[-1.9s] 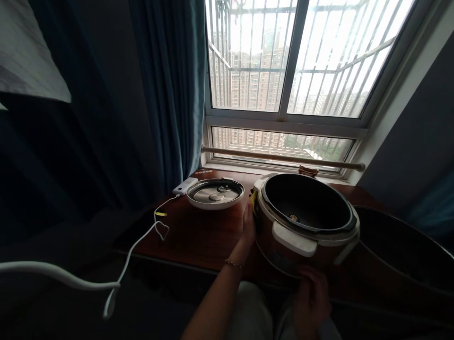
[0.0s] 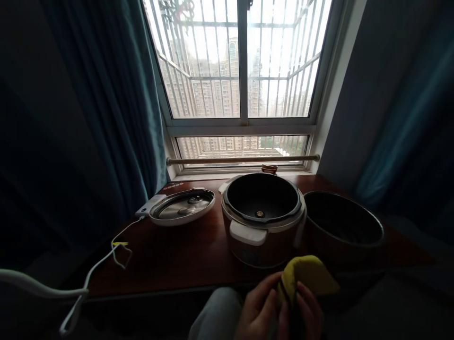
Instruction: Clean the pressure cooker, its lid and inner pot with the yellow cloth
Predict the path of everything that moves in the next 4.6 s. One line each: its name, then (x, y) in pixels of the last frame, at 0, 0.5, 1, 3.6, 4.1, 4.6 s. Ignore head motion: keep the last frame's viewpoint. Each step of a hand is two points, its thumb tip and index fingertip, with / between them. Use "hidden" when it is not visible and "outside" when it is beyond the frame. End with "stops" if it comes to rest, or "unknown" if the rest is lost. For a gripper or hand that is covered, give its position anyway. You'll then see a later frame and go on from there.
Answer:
brown and white pressure cooker body: (262, 221) (262, 218) (254, 209) hidden (255, 206) (255, 209)
yellow and grey cloth: (306, 278) (315, 219) (292, 232) (287, 249) (288, 233) (290, 238)
left hand: (272, 289)/(277, 276) (242, 233)/(242, 245) (219, 202)/(216, 213) unknown
right hand: (285, 301)/(292, 290) (307, 230)/(310, 220) (292, 240)/(293, 229) (295, 262)/(289, 263) (286, 242)/(290, 227) (318, 233)/(311, 225)

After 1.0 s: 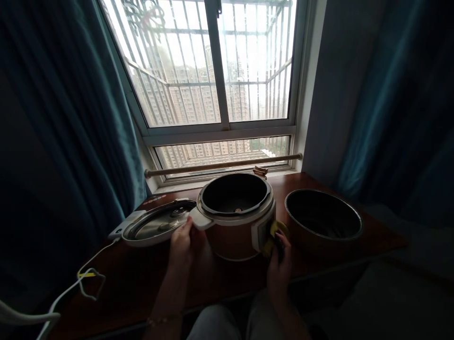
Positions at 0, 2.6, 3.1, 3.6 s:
yellow and grey cloth: (275, 237) (275, 254) (273, 237) (276, 242)
right hand: (276, 245)/(277, 233) (283, 267)/(278, 268) (272, 247)/(276, 231) (301, 234)/(295, 227)

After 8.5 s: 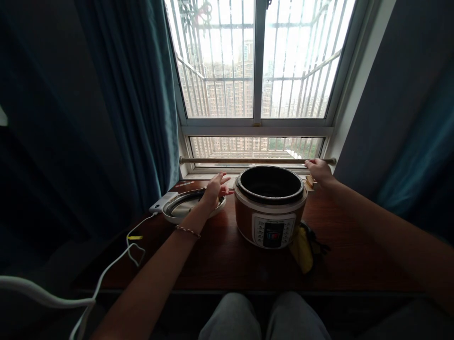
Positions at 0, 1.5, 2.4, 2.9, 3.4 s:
round pressure cooker lid: (189, 205) (195, 203) (193, 209) (179, 214) (196, 186)
left hand: (223, 174)/(228, 175) (175, 220)/(177, 221) (161, 228)/(165, 224) unknown

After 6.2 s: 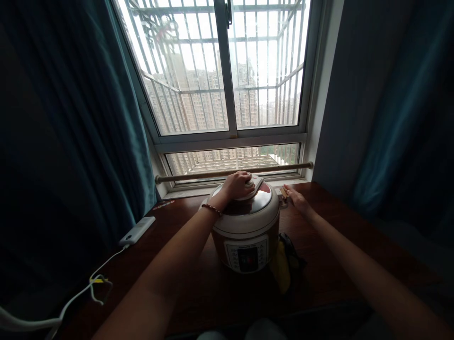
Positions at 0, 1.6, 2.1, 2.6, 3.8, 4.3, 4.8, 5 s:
yellow and grey cloth: (285, 264) (285, 264) (285, 264) (285, 264) (289, 257) (296, 276) (335, 269) (337, 233)
left hand: (254, 186)/(250, 184) (204, 194)/(208, 199) (203, 200)/(208, 202) (202, 199)/(206, 201) (283, 277)/(284, 256) (278, 282)/(279, 265) (298, 257)/(292, 244) (305, 241)/(284, 217)
right hand: (288, 190)/(282, 185) (292, 192)/(285, 187) (288, 191)/(281, 187) (282, 189)/(277, 187) (308, 272)/(304, 263) (320, 266)/(311, 261) (390, 264)/(377, 255) (406, 252)/(392, 238)

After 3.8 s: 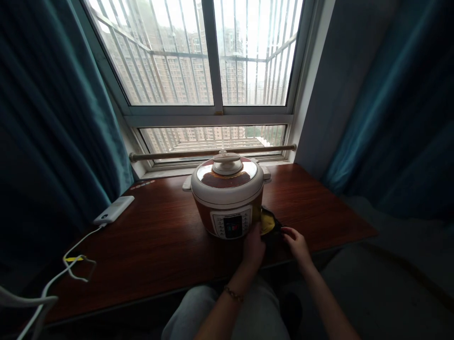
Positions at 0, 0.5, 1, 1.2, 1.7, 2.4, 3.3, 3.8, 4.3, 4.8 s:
yellow and grey cloth: (269, 225) (274, 239) (305, 230) (310, 201) (298, 240) (301, 240) (289, 227) (293, 228) stops
left hand: (262, 240)/(264, 224) (258, 243)/(260, 230) (276, 223)/(272, 214) (283, 208)/(266, 190) (277, 238)/(267, 223) (287, 256)/(291, 243) (270, 235)/(262, 227) (267, 233)/(267, 222) (279, 240)/(282, 229) (283, 242)/(275, 228)
right hand: (283, 234)/(280, 228) (294, 229)/(286, 226) (346, 222)/(337, 216) (359, 211)/(351, 202) (329, 253)/(322, 247) (338, 256)/(334, 250) (311, 217)/(315, 214) (315, 221)/(316, 220) (295, 222)/(297, 214) (288, 232)/(297, 220)

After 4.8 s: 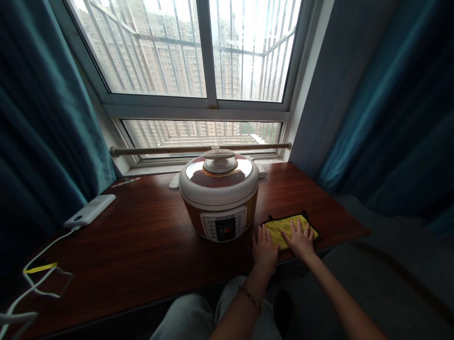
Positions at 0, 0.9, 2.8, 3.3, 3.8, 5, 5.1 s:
brown and white pressure cooker body: (220, 214) (220, 214) (281, 184) (284, 182) (289, 187) stops
round pressure cooker lid: (219, 178) (219, 178) (283, 156) (285, 154) (293, 159) stops
yellow and grey cloth: (288, 231) (319, 229) (309, 218) (309, 218) hidden (314, 236) (314, 236)
left hand: (277, 244)/(269, 229) (282, 246)/(276, 231) (255, 166)/(257, 161) (255, 169)/(256, 165) (185, 224)/(191, 220) (194, 244)/(190, 232) (194, 244)/(189, 232)
right hand: (282, 233)/(292, 220) (314, 229)/(321, 219) unknown

